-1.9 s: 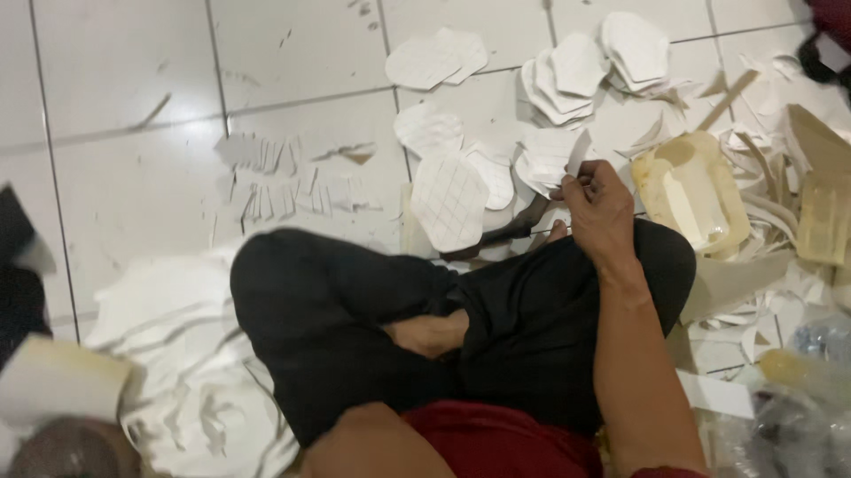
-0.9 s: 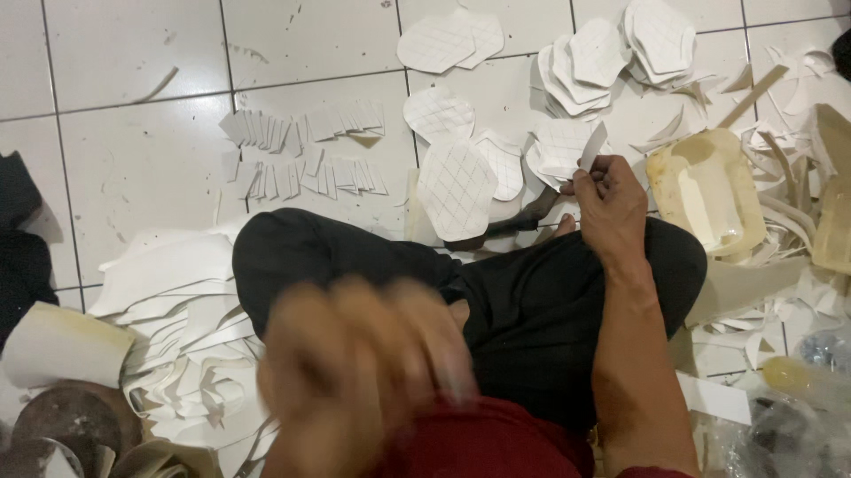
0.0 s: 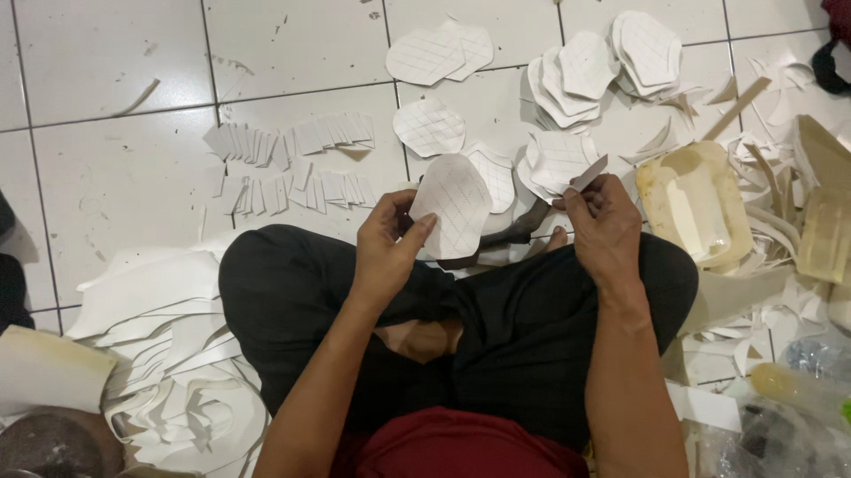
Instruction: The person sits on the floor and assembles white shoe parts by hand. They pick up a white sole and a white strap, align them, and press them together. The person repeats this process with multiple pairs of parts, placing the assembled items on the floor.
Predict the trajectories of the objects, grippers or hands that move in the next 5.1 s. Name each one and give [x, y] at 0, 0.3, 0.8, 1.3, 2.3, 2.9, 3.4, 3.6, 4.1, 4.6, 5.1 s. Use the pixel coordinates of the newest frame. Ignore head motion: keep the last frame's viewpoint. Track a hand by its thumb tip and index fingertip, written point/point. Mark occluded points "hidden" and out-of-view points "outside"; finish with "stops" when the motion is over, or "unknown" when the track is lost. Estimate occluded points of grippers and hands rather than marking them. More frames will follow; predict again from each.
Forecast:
narrow white strap: [585, 178] [598, 179] [609, 181] [489, 280] [463, 259] [461, 256] stops
left hand: [433, 224]/[422, 204] [430, 222]/[418, 206] [432, 236]/[416, 222] [451, 320]/[447, 287] [445, 268]/[441, 269] [443, 262]/[440, 265] [442, 264]/[440, 265] [442, 262]/[440, 265] [444, 261]/[439, 263] [442, 262]/[438, 262] [463, 274]/[470, 266]
right hand: [572, 198]/[574, 196] [583, 195]/[586, 189] [590, 197]/[594, 190] [518, 300]/[521, 295] [487, 263]/[492, 258] [482, 262]/[489, 251] [484, 261]/[490, 249] [485, 259]/[490, 249] [483, 257]/[489, 249] stops

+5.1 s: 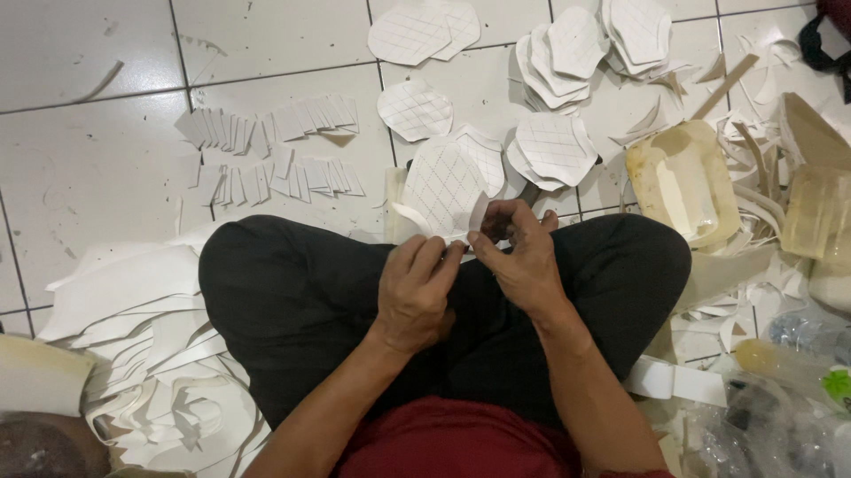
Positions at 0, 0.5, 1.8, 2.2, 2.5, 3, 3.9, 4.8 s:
left hand: [457, 259]/[464, 251] [452, 261]/[463, 251] [457, 266]/[472, 242] [447, 267]/[446, 245] [432, 238]/[410, 224] [442, 249]/[433, 246] [433, 245]/[426, 248] [408, 222]/[406, 221]
right hand: [470, 240]/[485, 227] [473, 231]/[482, 222] [477, 208]/[495, 193] [470, 224]/[482, 210] [467, 226]/[499, 196] [457, 271]/[449, 251] [459, 272]/[445, 250] [453, 274]/[440, 252]

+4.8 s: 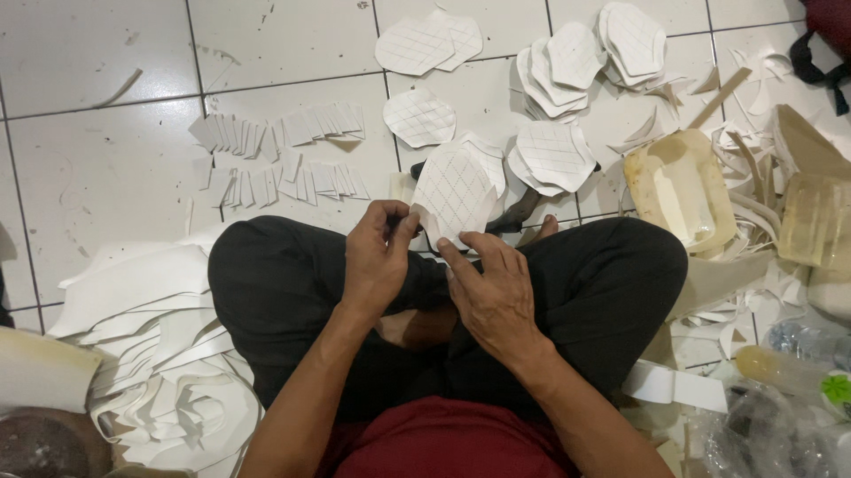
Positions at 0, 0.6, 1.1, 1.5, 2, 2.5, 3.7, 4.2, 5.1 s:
white quilted shoe piece: [455, 194] [455, 194] [456, 196] [459, 197] [452, 202] [475, 257] [468, 282] [492, 293] [463, 315]
narrow white strap: [448, 243] [451, 243] [453, 243] [454, 244] [451, 250] [466, 301] [460, 327] [461, 325] [460, 269]
left hand: [410, 222]/[408, 222] [411, 220]/[409, 220] [414, 219]/[408, 214] [428, 208]/[416, 209] [434, 237]/[418, 237] [447, 277]/[439, 276] [439, 306]/[424, 337] [466, 329]/[462, 320] [432, 290]/[440, 271]
right hand: [453, 273]/[440, 251] [453, 273]/[440, 251] [455, 274]/[442, 252] [456, 273]/[441, 251] [477, 270]/[468, 250] [497, 278]/[499, 281] [497, 301]/[495, 319] [504, 299]/[505, 276] [507, 302]/[483, 312]

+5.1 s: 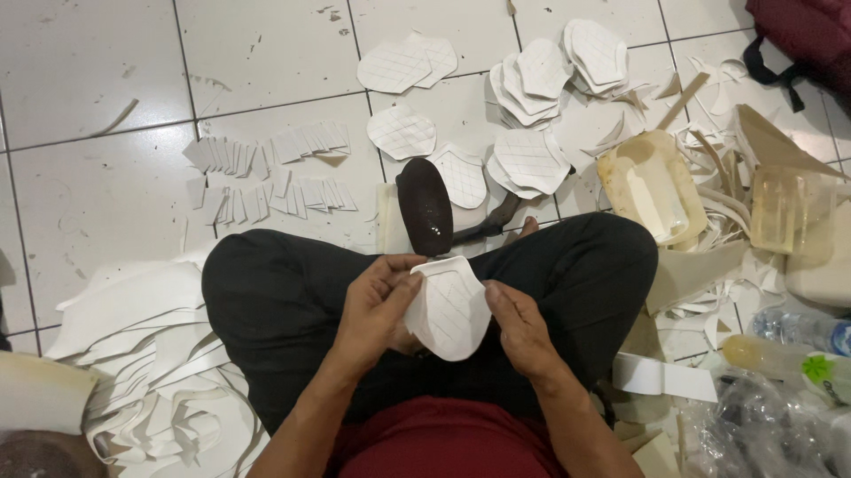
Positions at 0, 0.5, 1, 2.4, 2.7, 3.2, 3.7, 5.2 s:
white quilted shoe piece: [448, 309] [455, 325] [457, 341] [555, 163] [552, 146] [543, 154] [537, 153] [528, 153]
narrow white strap: [443, 266] [451, 286] [457, 305] [577, 116] [571, 100] [553, 111] [546, 111] [529, 113]
left hand: [415, 285]/[423, 268] [442, 304]/[450, 292] [452, 316]/[453, 317] [437, 338]/[444, 322] [432, 348]/[452, 327] [440, 338]/[457, 342] [443, 340]/[455, 347] [432, 341]/[441, 339]
right hand: [490, 295]/[468, 307] [472, 295]/[468, 307] [463, 306]/[461, 311] [583, 187]/[588, 172] [583, 169]/[583, 153] [579, 174]/[582, 158] [574, 171]/[576, 158] [563, 167]/[562, 154]

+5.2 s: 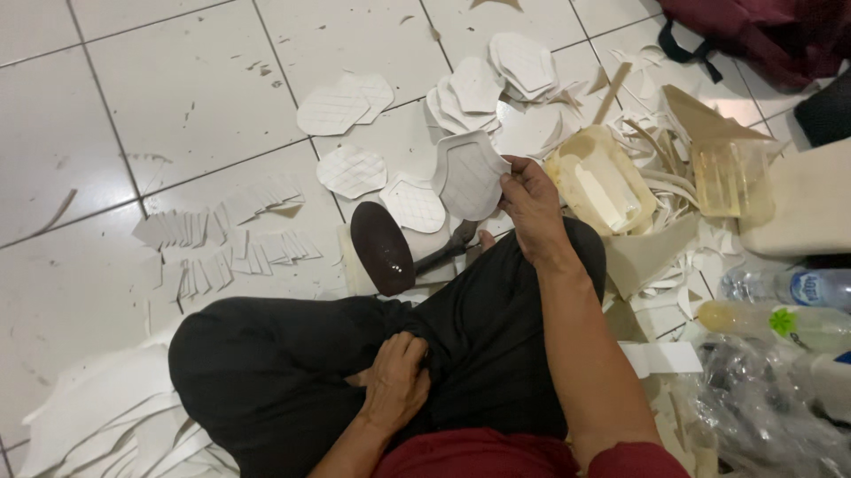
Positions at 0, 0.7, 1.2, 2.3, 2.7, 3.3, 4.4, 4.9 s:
narrow white strap: [463, 138] [464, 139] [469, 140] [461, 153] stops
left hand: [416, 373]/[424, 370] [416, 356]/[419, 354] [413, 350]/[417, 347] [419, 353]/[416, 352] [407, 357]/[416, 353] [460, 419]/[444, 399] [466, 393]/[434, 393] [465, 388]/[432, 392]

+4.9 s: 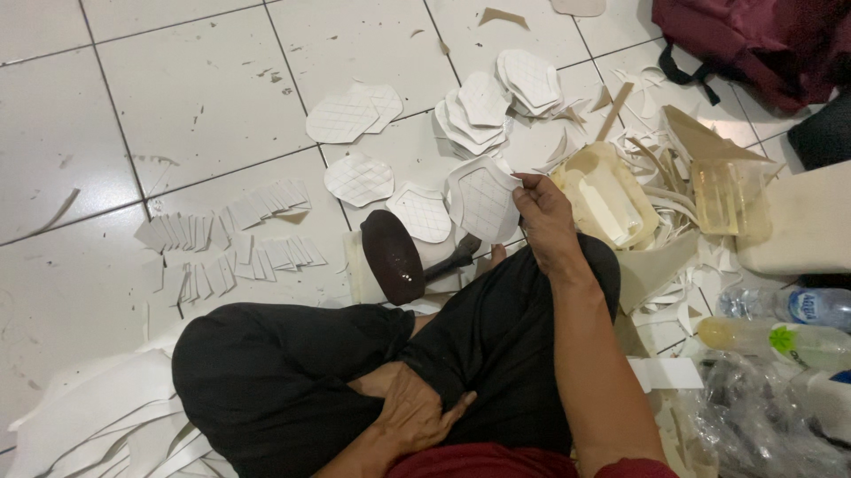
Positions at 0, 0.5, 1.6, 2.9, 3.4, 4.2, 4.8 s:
left hand: [474, 400]/[439, 404] [470, 394]/[448, 368] [473, 405]/[444, 397] [461, 413]/[436, 414] [462, 415]/[429, 423] [464, 413]/[433, 425] [469, 411]/[439, 408]

